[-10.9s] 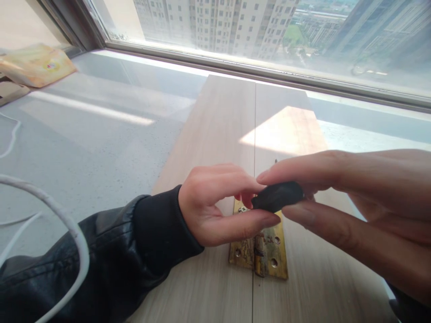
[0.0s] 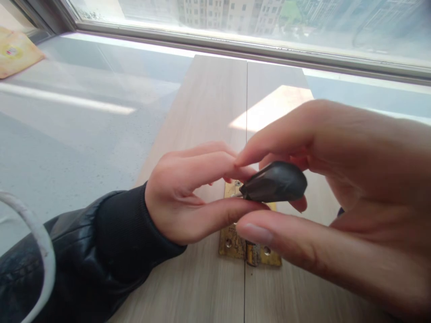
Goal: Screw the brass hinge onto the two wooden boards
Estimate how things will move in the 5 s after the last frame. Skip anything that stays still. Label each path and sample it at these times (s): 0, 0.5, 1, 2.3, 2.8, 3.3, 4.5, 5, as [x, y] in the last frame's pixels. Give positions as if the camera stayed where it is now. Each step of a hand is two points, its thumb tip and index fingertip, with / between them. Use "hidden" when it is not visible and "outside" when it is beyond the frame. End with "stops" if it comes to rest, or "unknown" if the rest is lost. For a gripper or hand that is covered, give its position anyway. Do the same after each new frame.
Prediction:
black-handled screwdriver: [268, 184] [276, 189] [281, 178] [262, 182] [354, 126] [287, 161] [265, 172] hidden
left hand: [277, 219]/[265, 197] [272, 215]/[259, 199] [284, 233]/[277, 184] [266, 211]/[280, 199] [247, 177]/[258, 166] [253, 187]/[260, 182] unknown

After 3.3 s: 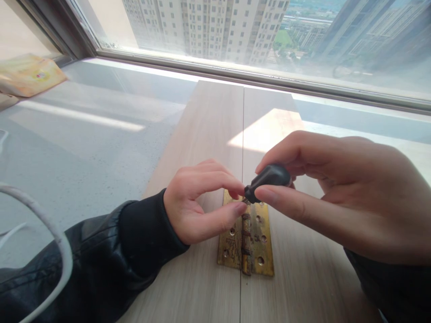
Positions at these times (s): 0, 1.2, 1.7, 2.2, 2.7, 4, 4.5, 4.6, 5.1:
black-handled screwdriver: [265, 184] [246, 193] [274, 206] [245, 194] [258, 203] [262, 213] [249, 199] [249, 200] [246, 191]
left hand: [243, 203]/[249, 199] [295, 210]/[231, 202] [311, 220]/[240, 204] [282, 204]/[215, 205] [298, 220]/[226, 199] [283, 227]/[236, 213] [277, 208]/[247, 206] [272, 206]/[245, 206] [265, 210]/[255, 203]
right hand: [254, 189]/[262, 186] [242, 214]/[280, 213] [357, 204]/[364, 220] [349, 204]/[356, 219] [346, 204]/[358, 217] [348, 199]/[350, 214] stops

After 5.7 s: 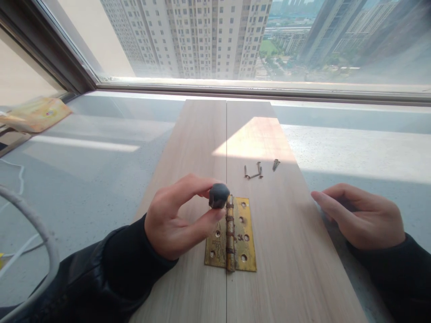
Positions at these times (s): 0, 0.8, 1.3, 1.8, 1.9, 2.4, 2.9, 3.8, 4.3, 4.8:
black-handled screwdriver: [218, 196] [216, 192] [218, 192] [216, 192] [210, 195] [210, 196] [199, 196] [207, 212] [198, 197] [196, 199]
left hand: [219, 207]/[227, 192] [218, 200]/[212, 199] [220, 204]/[218, 199] [220, 205]/[224, 199] [214, 206]/[221, 188] [219, 204]/[220, 174] [209, 205]/[197, 200] [216, 216]/[199, 217] [208, 204]/[205, 195] [209, 205]/[200, 202]

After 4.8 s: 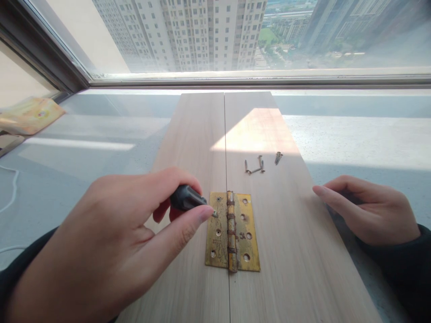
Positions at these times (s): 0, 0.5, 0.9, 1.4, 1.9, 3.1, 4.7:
black-handled screwdriver: [190, 199] [191, 198] [197, 207] [194, 196] [193, 200] [208, 214] [210, 220]
left hand: [204, 206]/[194, 203] [216, 207]/[191, 208] [212, 213]/[188, 221] [210, 195]/[179, 219] [210, 208]/[196, 202] [223, 218]/[208, 216] [211, 219]/[204, 230]

